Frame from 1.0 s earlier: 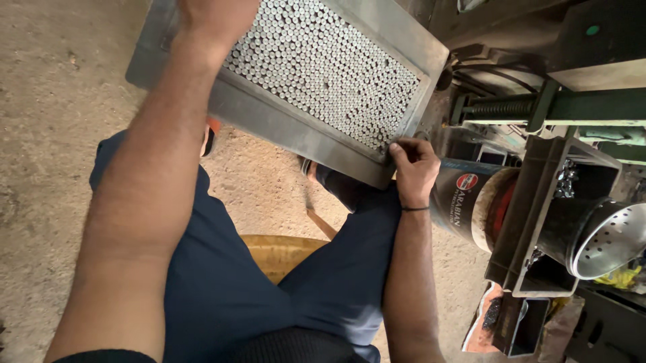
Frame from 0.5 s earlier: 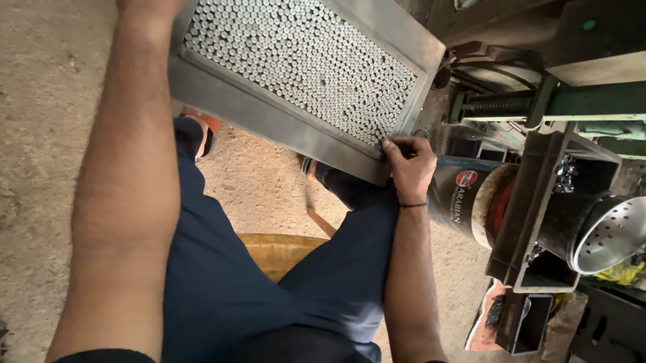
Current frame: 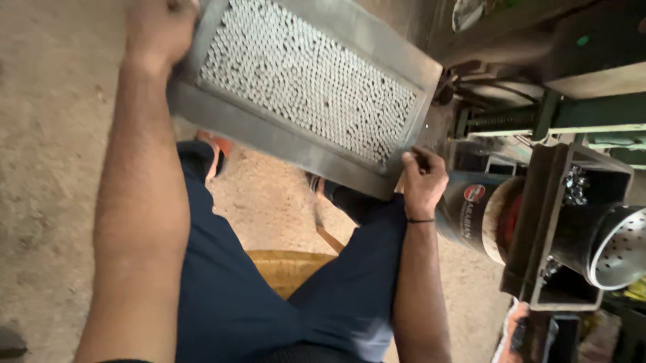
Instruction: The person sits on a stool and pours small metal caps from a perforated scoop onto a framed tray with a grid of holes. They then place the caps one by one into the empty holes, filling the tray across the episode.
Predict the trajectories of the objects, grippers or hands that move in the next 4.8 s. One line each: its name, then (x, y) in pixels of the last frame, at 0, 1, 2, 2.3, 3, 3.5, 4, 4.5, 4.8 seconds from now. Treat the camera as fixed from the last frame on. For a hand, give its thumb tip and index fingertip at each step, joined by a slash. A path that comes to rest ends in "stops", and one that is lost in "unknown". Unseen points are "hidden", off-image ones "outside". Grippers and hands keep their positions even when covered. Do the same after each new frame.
metal framed tray filled with small caps: (308, 81) (307, 94) (321, 92) (322, 100) stops
left hand: (195, 2)/(184, 6) (196, 68)/(199, 71) (206, 58)/(209, 64) (195, 32)/(196, 41) (201, 23)/(204, 32) (201, 23)/(201, 34) (203, 22)/(202, 33) (202, 21)/(203, 33) (202, 24)/(199, 38)
right hand: (406, 155)/(413, 149) (404, 120)/(401, 122) (421, 114)/(422, 126) (408, 106)/(412, 97) (350, 127)/(339, 112) (350, 127)/(338, 115) (353, 128)/(341, 118) (348, 122)/(343, 114) (338, 118)/(339, 113)

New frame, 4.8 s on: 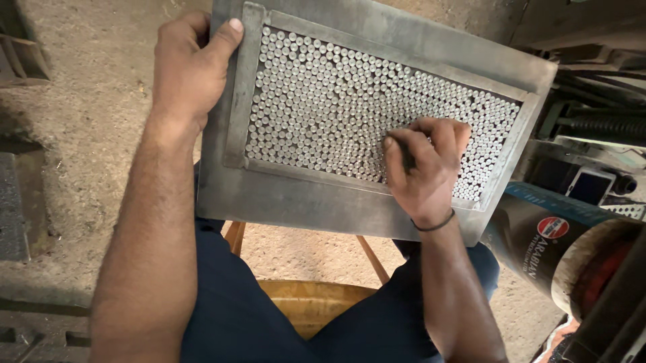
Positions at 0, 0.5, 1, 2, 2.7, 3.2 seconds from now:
left hand: (235, 25)/(234, 37) (234, 25)/(233, 37) (228, 17)/(217, 6) (341, 135)/(336, 127) (338, 126)/(330, 122) (328, 131)/(326, 130)
right hand: (391, 140)/(393, 134) (388, 141)/(392, 134) (426, 137)/(427, 134) (429, 140)/(433, 135) stops

